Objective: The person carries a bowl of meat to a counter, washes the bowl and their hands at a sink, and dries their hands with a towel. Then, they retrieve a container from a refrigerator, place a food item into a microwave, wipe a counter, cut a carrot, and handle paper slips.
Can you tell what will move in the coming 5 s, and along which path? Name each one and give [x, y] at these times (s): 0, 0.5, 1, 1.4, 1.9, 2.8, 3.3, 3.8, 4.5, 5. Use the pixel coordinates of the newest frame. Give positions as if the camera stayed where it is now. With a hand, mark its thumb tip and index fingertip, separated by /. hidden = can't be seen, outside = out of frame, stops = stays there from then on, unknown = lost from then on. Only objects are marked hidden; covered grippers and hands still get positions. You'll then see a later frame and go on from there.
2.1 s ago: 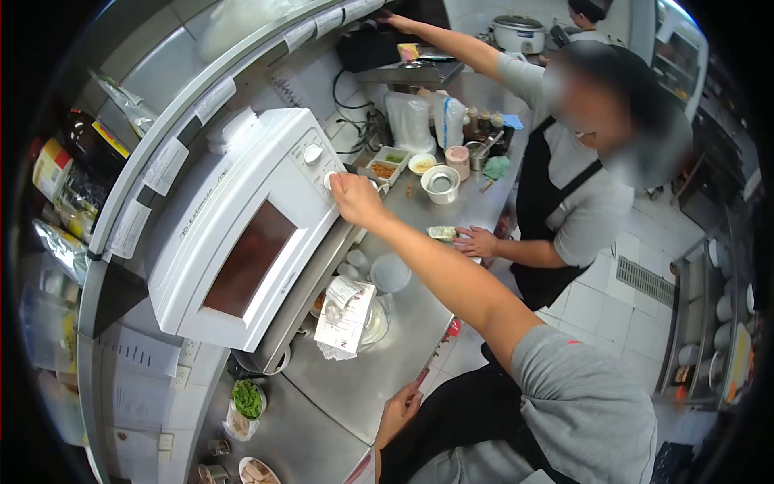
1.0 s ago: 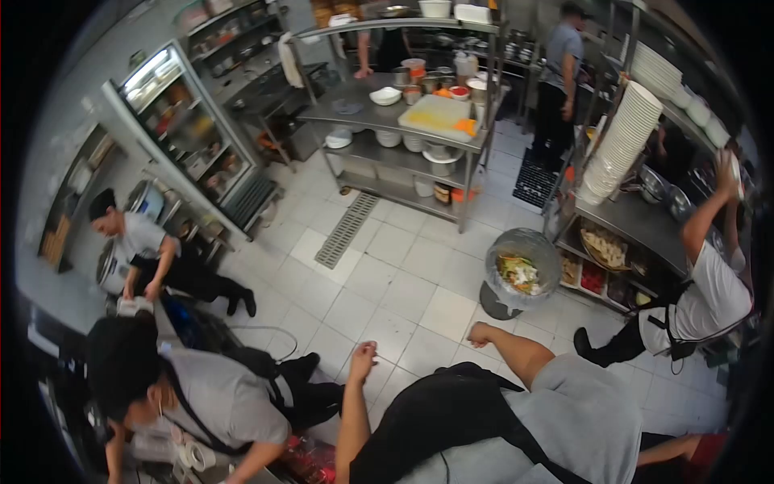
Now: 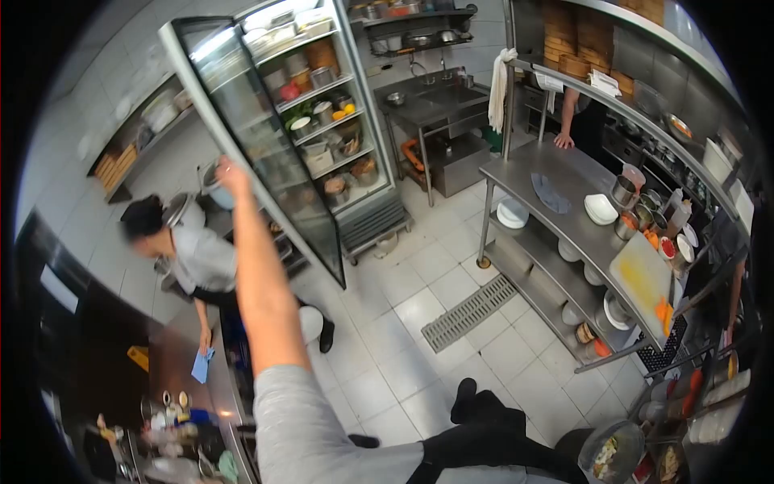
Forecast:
glass refrigerator door: [256, 151] [271, 127] [321, 57] [327, 55] [385, 136] hidden hidden hidden hidden hidden
gray-blue cleaning cloth: [550, 194] [550, 194] [550, 194] [550, 194] [550, 194] [544, 207] [655, 255] [631, 265] [649, 258] [656, 258]
left hand: [234, 155]/[226, 162] [217, 137]/[215, 137] [354, 77]/[346, 83] [365, 59]/[358, 61] [382, 100]/[371, 96] [489, 199]/[488, 204] [562, 221]/[562, 228] [597, 244]/[598, 249] [607, 272]/[609, 275] [594, 260]/[593, 264]
right hand: [550, 454]/[550, 453] [525, 277]/[523, 279] [471, 198]/[470, 201] [471, 177]/[472, 181] [482, 177]/[485, 180] [544, 216]/[552, 212] [654, 266]/[667, 267] [626, 280]/[627, 278] [648, 260]/[644, 255] [656, 263]/[651, 259]

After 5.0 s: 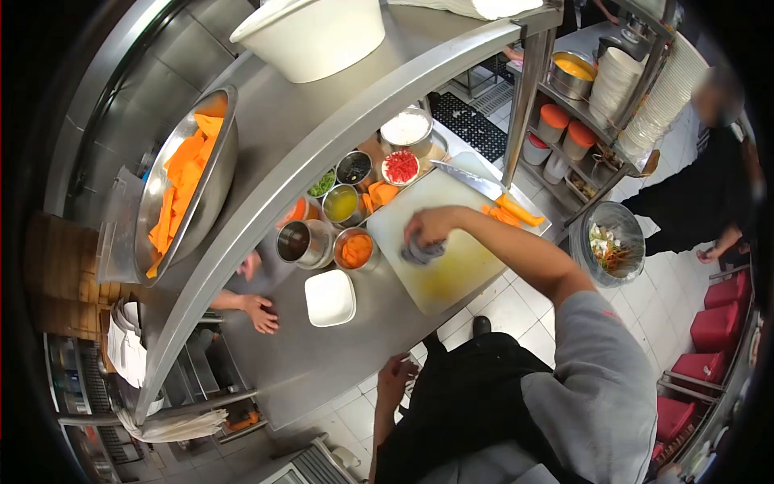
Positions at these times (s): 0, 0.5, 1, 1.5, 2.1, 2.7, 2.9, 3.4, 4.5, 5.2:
gray-blue cleaning cloth: [421, 249] [454, 311] [480, 336] [474, 329] [478, 327] [475, 318] [483, 317] [484, 314] [399, 304] [399, 304]
carrot piece: [382, 194] [382, 194] [386, 193] [389, 191] [387, 200] [406, 207] [401, 204] [408, 256] [380, 277] [445, 257]
left hand: [406, 360]/[408, 354] [371, 219]/[371, 209] [378, 189]/[377, 189] [384, 174]/[382, 182] [390, 177]/[393, 185] [415, 193]/[410, 192] [423, 208]/[414, 200] [409, 251]/[403, 241] [375, 280]/[375, 263] [450, 264]/[439, 252]
right hand: [426, 244]/[413, 244] [455, 305]/[437, 303] [496, 339]/[479, 327] [486, 326]/[471, 313] [493, 331]/[482, 314] [491, 320]/[482, 301] [497, 321]/[483, 303] [498, 313]/[485, 297] [477, 244]/[476, 238] [514, 206]/[509, 184]

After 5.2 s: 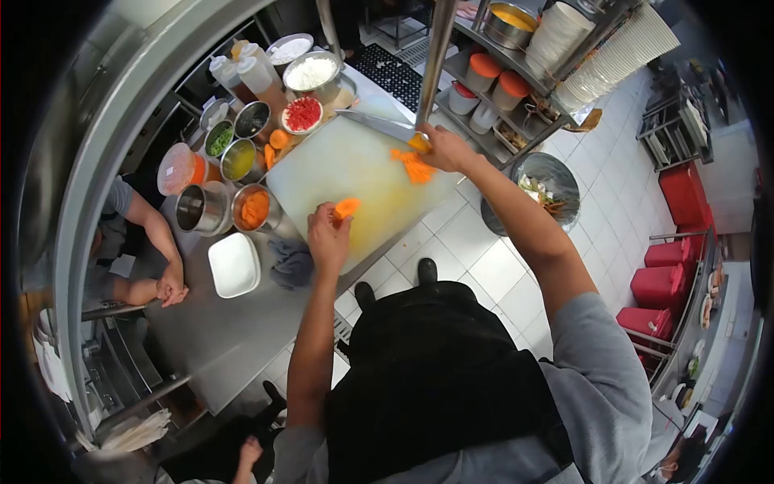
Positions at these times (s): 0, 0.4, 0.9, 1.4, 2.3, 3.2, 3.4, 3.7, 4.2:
gray-blue cleaning cloth: [290, 263] [290, 263] [295, 261] [341, 261] [252, 310] [288, 263] stops
yellow-handled chef's knife: [399, 131] [441, 225] [418, 224] [315, 262] [396, 218] [362, 167] [369, 167] [356, 150] [356, 150]
white paper order slip: hidden hidden hidden hidden hidden [519, 68] [519, 68] [519, 68] [361, 5]
left hand: [349, 217]/[335, 204] [351, 220]/[338, 209] [307, 271]/[289, 266] [344, 275]/[336, 259] [239, 305]/[236, 299] [302, 273]/[285, 261] [275, 286]/[266, 274] [222, 216]/[241, 163] outside
right hand: [423, 150]/[418, 127] [441, 230]/[440, 212] [456, 231]/[446, 230] [385, 286]/[370, 273] [470, 237]/[445, 218] [395, 198]/[396, 178] [417, 211]/[416, 198] [334, 226]/[329, 206] [384, 305]/[376, 293]

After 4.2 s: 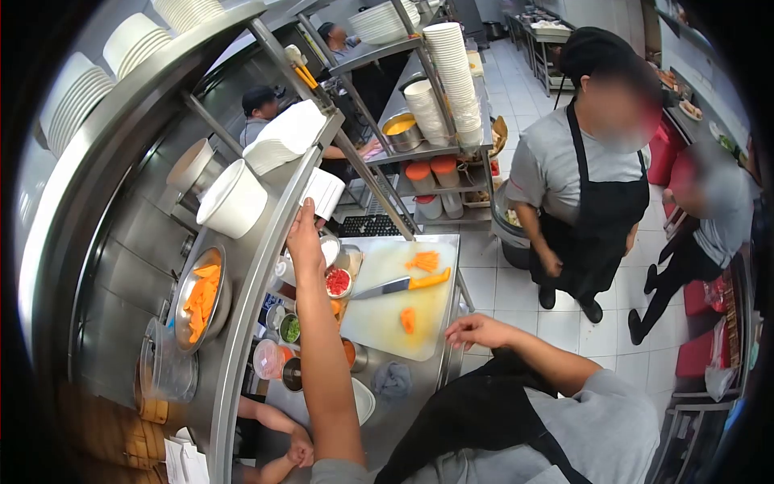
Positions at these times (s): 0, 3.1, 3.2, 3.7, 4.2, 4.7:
white paper order slip: [322, 194] outside outside outside outside outside
right hand: [454, 335]/[446, 334] [172, 462]/[177, 452] [174, 460]/[177, 449] [178, 450]/[178, 441] [176, 456]/[175, 443] [171, 437]/[163, 427]

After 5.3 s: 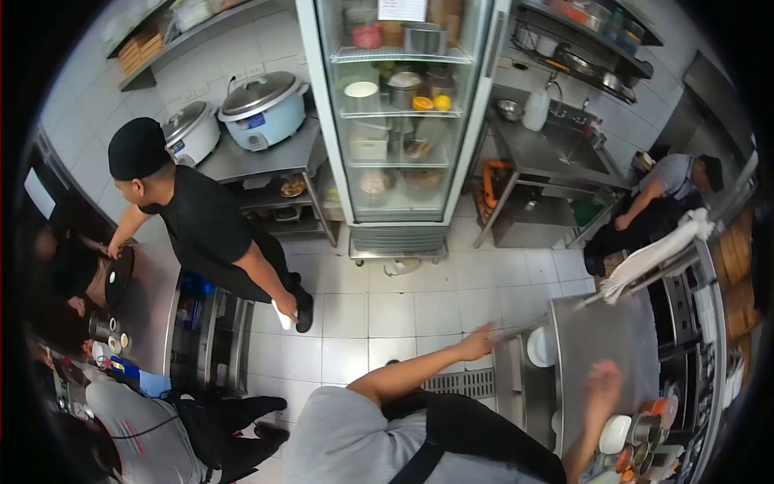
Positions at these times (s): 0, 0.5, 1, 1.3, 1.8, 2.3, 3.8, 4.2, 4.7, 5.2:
white paper takeout box: hidden hidden hidden hidden [252, 176] [249, 174] [232, 220] [204, 173] [195, 99] [96, 195]
clear plastic sheet: hidden hidden hidden hidden hidden hidden [251, 213] [209, 165] [144, 172] [87, 184]
left hand: [493, 341]/[487, 326] [359, 348]/[352, 365] [293, 265]/[297, 270] [268, 208]/[271, 208] [256, 184]/[258, 187] [257, 179]/[255, 180] [233, 235]/[233, 238] [210, 192]/[209, 194] [194, 104]/[184, 98] [115, 185]/[109, 184]
right hand: [599, 380]/[606, 366] [432, 338]/[432, 336] [287, 177]/[285, 161] [284, 176]/[277, 159] [278, 175]/[278, 159] [282, 175]/[282, 157] [278, 172]/[275, 156] [236, 168]/[236, 157] [175, 146]/[173, 140] [109, 192]/[108, 191]

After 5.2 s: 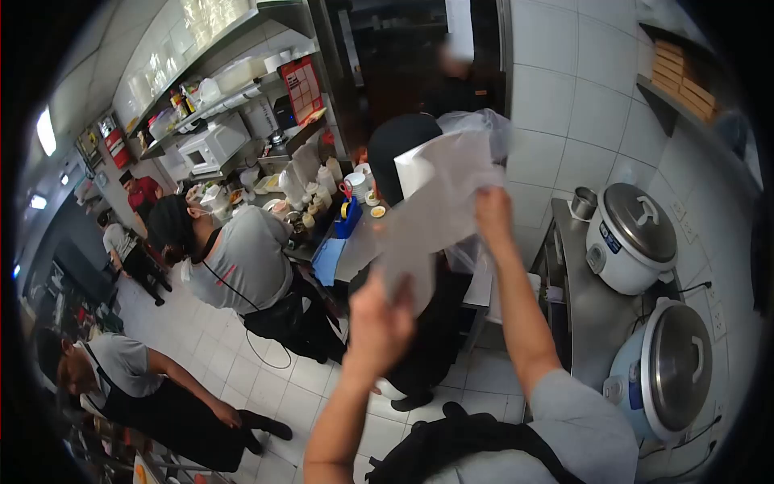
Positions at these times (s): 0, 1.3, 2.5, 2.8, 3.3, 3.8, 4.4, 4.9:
white paper takeout box: [438, 200] outside outside outside outside outside outside outside
clear plastic sheet: [478, 139] [387, 479] outside outside outside outside outside outside
left hand: [413, 292]/[414, 274] outside outside outside outside outside outside outside
right hand: [484, 197]/[486, 190] [342, 468]/[337, 470] outside/[234, 481] [221, 483]/[214, 476] outside outside unknown

